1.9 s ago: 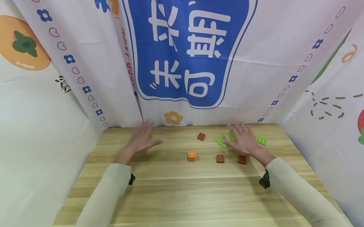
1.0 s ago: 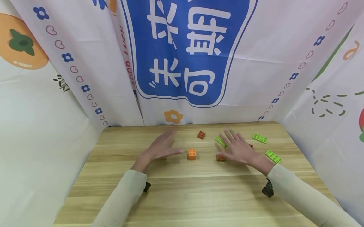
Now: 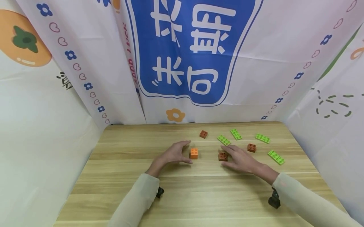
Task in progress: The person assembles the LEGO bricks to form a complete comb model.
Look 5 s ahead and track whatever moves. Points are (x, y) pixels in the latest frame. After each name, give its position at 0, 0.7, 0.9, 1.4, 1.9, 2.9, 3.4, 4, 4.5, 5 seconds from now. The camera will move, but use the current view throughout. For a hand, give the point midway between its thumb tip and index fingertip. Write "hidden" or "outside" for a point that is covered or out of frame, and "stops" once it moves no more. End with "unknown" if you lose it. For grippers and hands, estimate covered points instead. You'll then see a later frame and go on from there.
brown square brick: (223, 156) (223, 156) (223, 156) (222, 156) (220, 154) (210, 150) (204, 149) (197, 149) stops
right hand: (216, 154) (216, 155) (216, 156) (216, 156) (214, 154) (204, 150) (198, 149) (192, 149) (190, 149) (189, 149)

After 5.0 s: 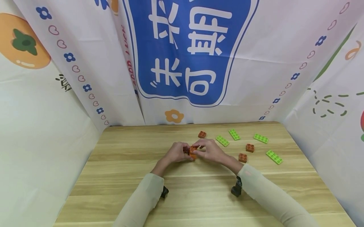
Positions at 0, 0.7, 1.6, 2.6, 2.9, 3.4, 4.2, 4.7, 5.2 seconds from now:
right hand: (188, 149) (187, 150) (186, 150) (196, 145) (201, 143) (209, 140) (214, 139) stops

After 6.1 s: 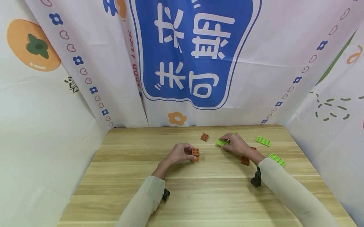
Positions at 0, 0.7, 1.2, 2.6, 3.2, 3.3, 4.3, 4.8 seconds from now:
lime green plate: (222, 143) (221, 142) (218, 143) (203, 148) (200, 149) stops
right hand: (215, 143) (214, 143) (211, 143) (196, 149) (193, 151) stops

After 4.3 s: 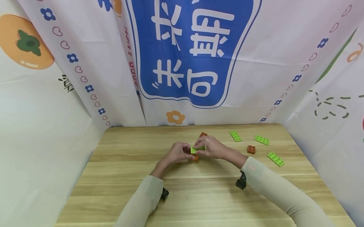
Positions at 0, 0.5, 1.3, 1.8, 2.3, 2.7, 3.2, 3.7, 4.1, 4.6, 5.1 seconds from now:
right hand: (189, 150) (189, 151) (189, 149) (194, 141) (198, 137) stops

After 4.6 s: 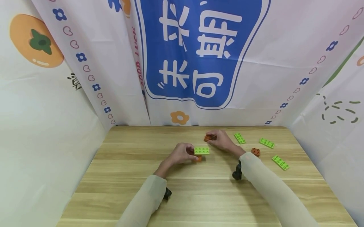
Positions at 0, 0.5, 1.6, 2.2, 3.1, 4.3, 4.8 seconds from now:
brown square brick: (208, 137) (209, 138) (209, 137) (204, 144) (199, 148) stops
right hand: (202, 138) (203, 138) (203, 137) (198, 143) (193, 149) stops

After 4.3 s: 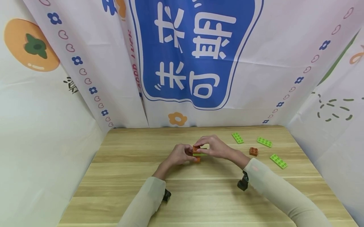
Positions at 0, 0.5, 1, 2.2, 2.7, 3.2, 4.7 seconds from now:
right hand: (190, 150) (190, 150) (190, 149) (206, 146) (217, 148) (227, 146) (231, 138)

